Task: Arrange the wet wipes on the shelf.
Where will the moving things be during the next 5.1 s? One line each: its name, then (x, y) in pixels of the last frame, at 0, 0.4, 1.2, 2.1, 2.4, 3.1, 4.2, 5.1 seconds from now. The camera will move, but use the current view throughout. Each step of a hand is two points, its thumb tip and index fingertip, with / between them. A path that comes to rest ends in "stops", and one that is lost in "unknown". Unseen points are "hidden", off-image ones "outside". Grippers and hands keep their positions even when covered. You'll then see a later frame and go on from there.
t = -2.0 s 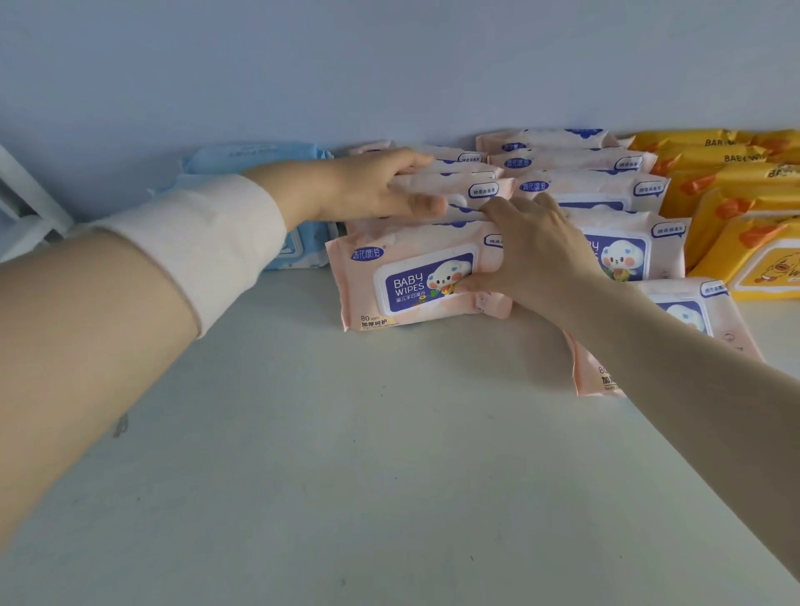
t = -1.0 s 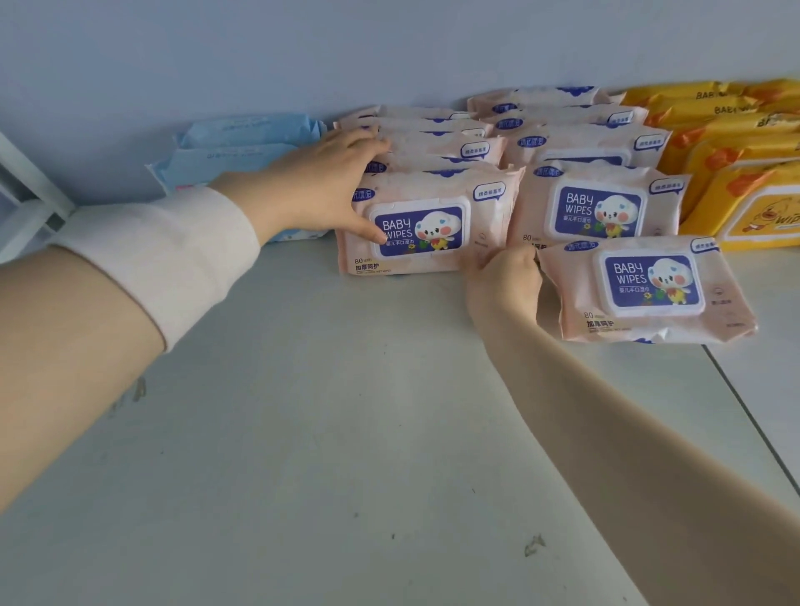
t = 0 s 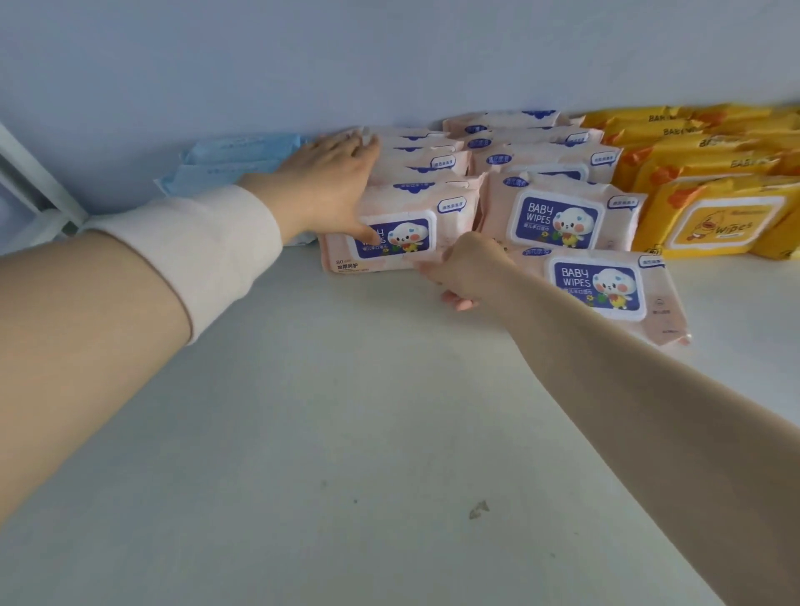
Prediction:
pink baby wipes pack: (598, 292) (598, 292) (587, 254) (567, 226) (549, 230) (558, 226) (547, 217) (559, 211)
pink baby wipes pack: (558, 219) (558, 219) (576, 198) (557, 173) (547, 175) (554, 174) (551, 165) (561, 167)
left hand: (374, 243)/(373, 140) (512, 277)/(475, 233) (555, 229)/(515, 160) (534, 248)/(504, 168) (525, 247)/(506, 178) (525, 237)/(506, 168) (509, 226)/(498, 174) (666, 267)/(655, 242)
right hand: (416, 262)/(439, 283) (657, 247)/(667, 214) (600, 253)/(642, 197) (583, 235)/(627, 171) (570, 243)/(618, 186) (585, 261)/(631, 216) (563, 232)/(601, 231) outside

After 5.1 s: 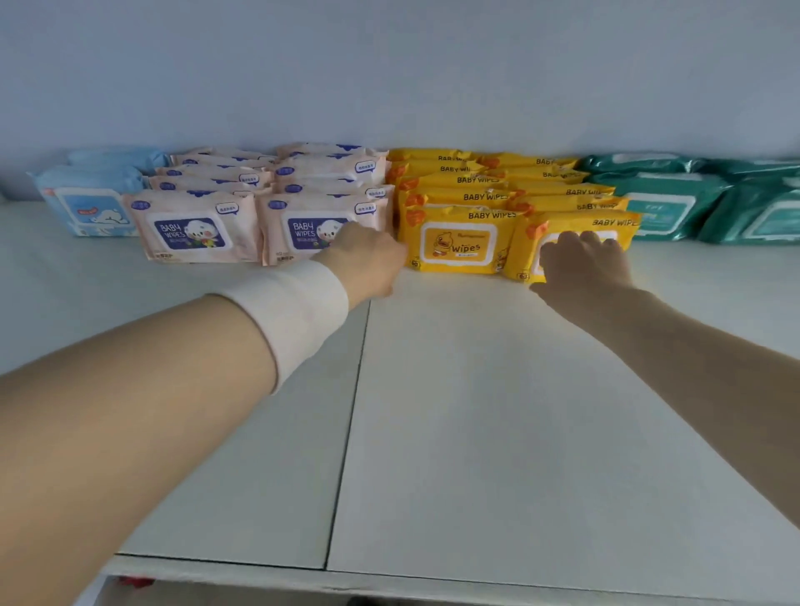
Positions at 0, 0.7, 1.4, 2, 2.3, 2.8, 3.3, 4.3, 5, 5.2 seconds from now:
yellow baby wipes pack: (456, 241) (460, 241) (450, 243) (445, 237) (445, 237) (455, 235) (453, 218) stops
yellow baby wipes pack: (578, 244) (578, 244) (578, 244) (578, 244) (578, 244) (578, 244) (578, 244) (563, 237) (584, 235) (624, 229)
left hand: (385, 273)/(390, 253) (444, 252)/(427, 191) (434, 248)/(423, 203) (429, 250)/(422, 200) (425, 243)/(423, 198) (444, 228)/(451, 181) (533, 308)/(509, 282) (525, 254)/(531, 177) (536, 251)/(533, 183) (616, 224)/(621, 169)
right hand: (528, 276)/(548, 250) (498, 264)/(541, 244) (479, 264)/(505, 273) (472, 254)/(477, 269) (466, 251)/(474, 268) (479, 294)/(490, 288) (707, 301)/(714, 280) (562, 254)/(591, 247) (578, 256)/(599, 239) (647, 256)/(657, 229)

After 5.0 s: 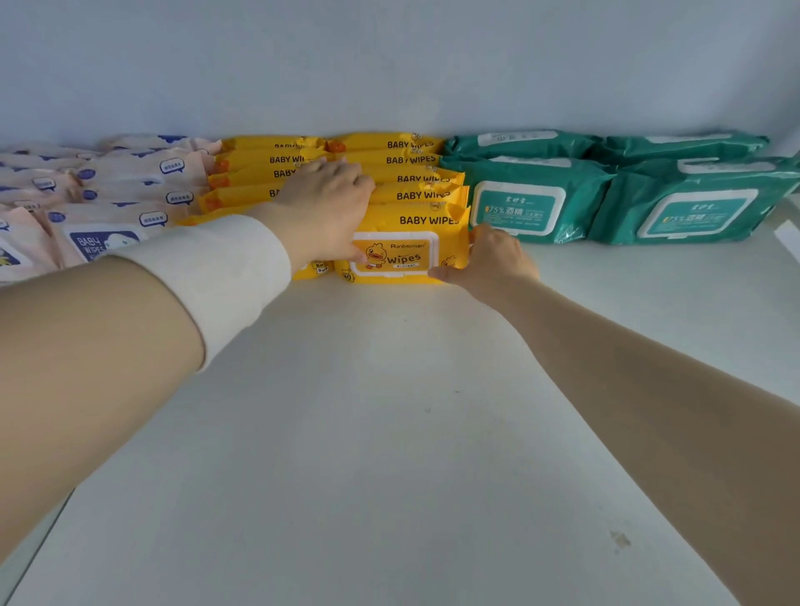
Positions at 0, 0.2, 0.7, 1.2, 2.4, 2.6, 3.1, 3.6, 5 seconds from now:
green wet wipes pack: (694, 206) (694, 206) (694, 206) (694, 206) (694, 206) (694, 206) (694, 206) (664, 206) (700, 208)
left hand: (370, 262)/(370, 178) (448, 231)/(456, 158) (536, 255)/(523, 230) (498, 198)/(506, 125) (496, 201)/(493, 137) (497, 204)/(494, 139) (570, 229)/(569, 193) (643, 210)/(615, 149) (652, 244)/(661, 161)
right hand: (425, 266)/(465, 241) (502, 266)/(526, 230) (661, 274)/(675, 241) (566, 241)/(697, 183) (548, 213)/(556, 232) (546, 219)/(559, 233) (742, 250)/(775, 229) (729, 253)/(776, 223) (727, 258)/outside

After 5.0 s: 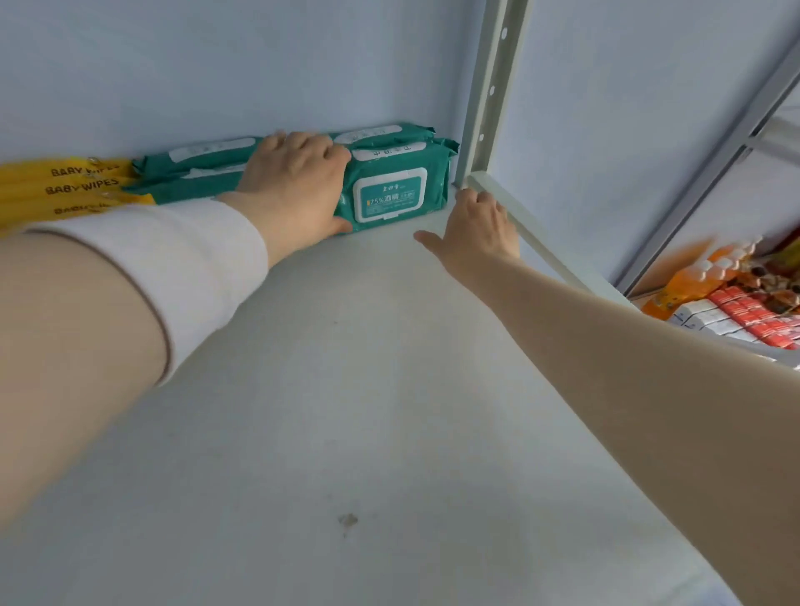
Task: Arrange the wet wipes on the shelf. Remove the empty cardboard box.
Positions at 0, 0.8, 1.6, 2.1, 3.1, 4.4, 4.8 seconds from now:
green wet wipes pack: (390, 189) (385, 212) (385, 212) hidden hidden hidden hidden
left hand: (352, 226)/(336, 151) (141, 590)/(108, 452) outside outside outside/(566, 564) outside outside
right hand: (416, 226)/(463, 189) (349, 554)/(381, 429) outside outside outside outside unknown

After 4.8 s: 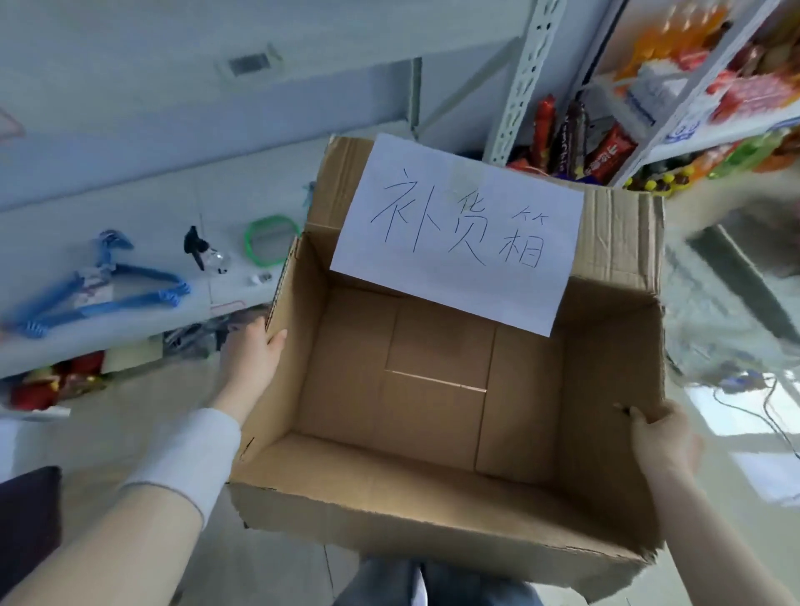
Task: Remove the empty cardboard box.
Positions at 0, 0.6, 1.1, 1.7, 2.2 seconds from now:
open cardboard box with paper label: (438, 381) (147, 527) outside outside outside
left hand: (279, 327)/(259, 333) outside outside outside outside
right hand: (637, 412)/(646, 413) (294, 354)/(308, 336) outside outside outside

